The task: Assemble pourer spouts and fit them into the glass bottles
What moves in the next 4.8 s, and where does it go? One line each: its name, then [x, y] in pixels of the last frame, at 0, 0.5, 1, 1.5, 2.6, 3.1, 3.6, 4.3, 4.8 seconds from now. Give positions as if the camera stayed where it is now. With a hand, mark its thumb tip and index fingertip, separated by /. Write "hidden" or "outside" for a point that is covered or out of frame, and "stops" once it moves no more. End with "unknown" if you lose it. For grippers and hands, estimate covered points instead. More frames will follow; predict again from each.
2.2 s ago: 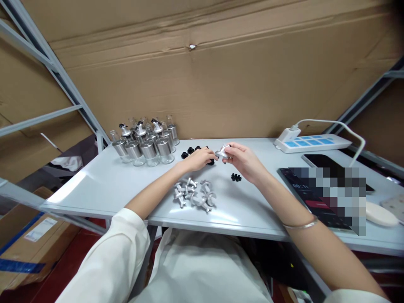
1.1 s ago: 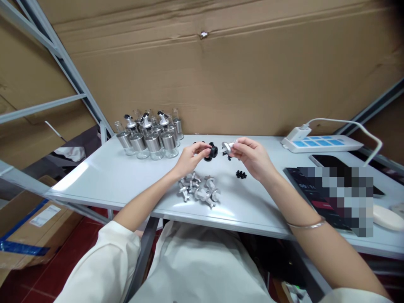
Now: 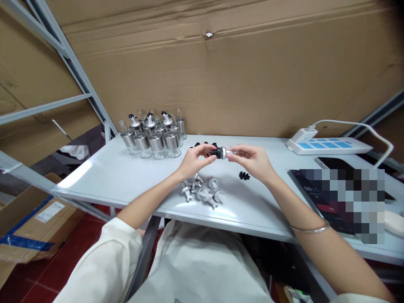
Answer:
silver pourer spout: [225, 153] [223, 155] [224, 152] [224, 152] [220, 156] [219, 158] [219, 159] [219, 153] [220, 154]
black ribbed stopper: [219, 153] [218, 155] [217, 152] [222, 154] [219, 161] [218, 162] [218, 164] [219, 158] [219, 158]
left hand: [218, 158]/[216, 151] [218, 159]/[216, 154] [219, 155]/[210, 153] [220, 155]/[216, 152] [222, 167]/[217, 159] [217, 169]/[216, 160] [216, 171]/[215, 163] [217, 166]/[211, 155] [217, 166]/[216, 154]
right hand: [226, 156]/[225, 154] [224, 158]/[224, 157] [223, 154]/[227, 151] [223, 154]/[228, 153] [220, 165]/[216, 160] [222, 169]/[217, 163] [223, 171]/[219, 165] [220, 164]/[218, 155] [221, 165]/[220, 156]

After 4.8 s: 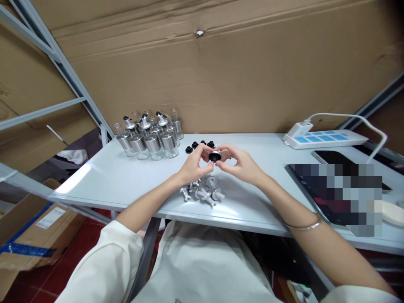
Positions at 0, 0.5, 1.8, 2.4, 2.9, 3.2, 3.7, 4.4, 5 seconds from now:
silver pourer spout: [216, 152] [217, 152] [214, 152] [217, 155] [218, 157] [220, 160] stops
black ribbed stopper: [215, 157] [217, 158] [213, 159] [215, 161] [216, 163] [218, 165] [218, 166] stops
small black flip cap lever: hidden hidden [238, 154] [240, 159] [238, 155] [237, 152] [234, 144] stops
left hand: [213, 164]/[212, 153] [216, 164]/[213, 154] [215, 164]/[215, 154] [216, 167]/[218, 156] [218, 169]/[220, 158] [218, 170]/[221, 161] [218, 171]/[222, 165] stops
right hand: [217, 164]/[216, 154] [220, 165]/[224, 155] [243, 148]/[235, 150] [244, 157]/[236, 159] [247, 161]/[241, 164] [241, 148]/[237, 151] [234, 141]/[234, 140] [237, 137]/[238, 143] [237, 137]/[237, 139]

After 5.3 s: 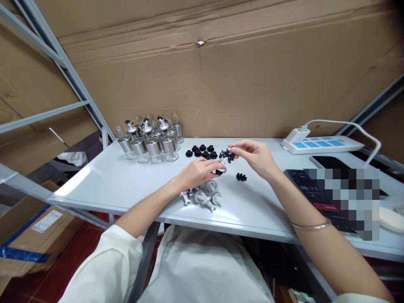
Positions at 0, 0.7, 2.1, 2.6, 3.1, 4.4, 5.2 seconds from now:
silver pourer spout: [222, 167] [223, 167] [224, 167] [225, 167] [222, 161] stops
small black flip cap lever: [230, 151] [224, 156] [224, 157] [224, 156] [222, 152] stops
left hand: [219, 176]/[223, 169] [217, 174]/[223, 171] [219, 174]/[226, 170] [220, 175]/[223, 169] [218, 173]/[221, 164] [220, 173]/[218, 161] [220, 173]/[219, 161]
right hand: [230, 149]/[229, 149] [226, 156]/[226, 156] [226, 155]/[228, 157] [225, 156]/[230, 157] [227, 153]/[224, 152] [221, 169]/[218, 153] [226, 158]/[222, 152]

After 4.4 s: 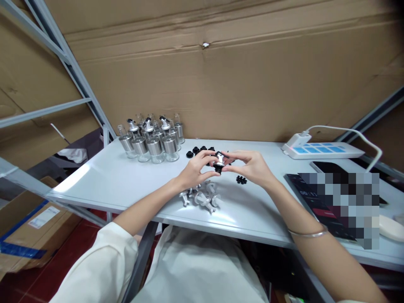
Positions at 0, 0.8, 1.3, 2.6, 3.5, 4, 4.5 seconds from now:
right hand: [222, 170]/[219, 154] [226, 160]/[223, 153] [226, 158]/[222, 155] [224, 158]/[221, 152] [225, 157]/[221, 156] [223, 160]/[222, 155] [226, 155]/[221, 150]

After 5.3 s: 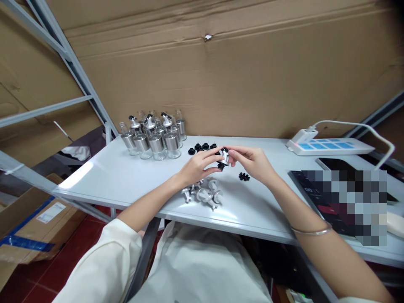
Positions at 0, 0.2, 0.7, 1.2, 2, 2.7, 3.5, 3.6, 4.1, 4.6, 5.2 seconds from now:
silver pourer spout: [225, 159] [225, 158] [224, 157] [223, 157] [221, 156] [220, 156] [220, 150] [220, 150] [220, 156] [219, 158] [223, 154]
black ribbed stopper: [221, 166] [221, 166] [221, 165] [220, 165] [219, 164] [219, 164] [220, 155] [220, 155] [219, 160] [217, 163] [221, 160]
left hand: [220, 170]/[223, 160] [220, 170]/[223, 161] [220, 169]/[222, 159] [220, 170]/[221, 161] [220, 170]/[218, 158] [220, 169]/[218, 158] [219, 163]/[219, 149] [218, 162]/[220, 151] [216, 167]/[218, 160] [216, 166]/[222, 157] [144, 123]/[137, 114]
right hand: [229, 151]/[221, 150] [229, 150]/[221, 149] [229, 151]/[221, 147] [230, 151]/[221, 148] [222, 164]/[219, 149] [222, 163]/[222, 152] [223, 161]/[219, 150] [223, 161]/[220, 151] [222, 167]/[220, 159] [218, 162]/[224, 158] [222, 158]/[228, 156]

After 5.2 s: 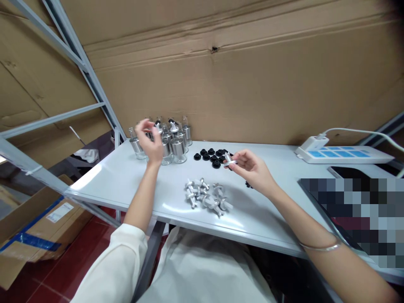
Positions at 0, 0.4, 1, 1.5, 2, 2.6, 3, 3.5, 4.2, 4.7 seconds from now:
silver pourer spout: [229, 161] [228, 161] [234, 155] [250, 146] [252, 144] [259, 136] [246, 141] stops
black ribbed stopper: [228, 167] [228, 167] [234, 161] [246, 153] [247, 150] [253, 143] [243, 147] stops
small black flip cap lever: [225, 152] [224, 153] [230, 146] [251, 136] [258, 134] [268, 125] [252, 128] [254, 130] [249, 129] [247, 129]
glass bottle with steel sleeve: [136, 145] [136, 145] [128, 143] [187, 131] [231, 160] [234, 166] [236, 170] stops
left hand: [153, 129]/[147, 121] [129, 137]/[123, 136] [127, 135]/[126, 138] [177, 115]/[173, 116] [243, 149]/[236, 147] [248, 157]/[243, 146] [248, 159]/[241, 138] [245, 160]/[241, 140] [246, 160]/[240, 141] [244, 161]/[236, 144]
right hand: [229, 165]/[235, 163] [229, 165]/[233, 163] [236, 158]/[240, 157] [248, 150]/[255, 151] [250, 149]/[259, 150] [260, 147]/[255, 136] [242, 156]/[243, 136] [240, 157]/[242, 141] [240, 156]/[241, 141] [240, 154]/[237, 142]

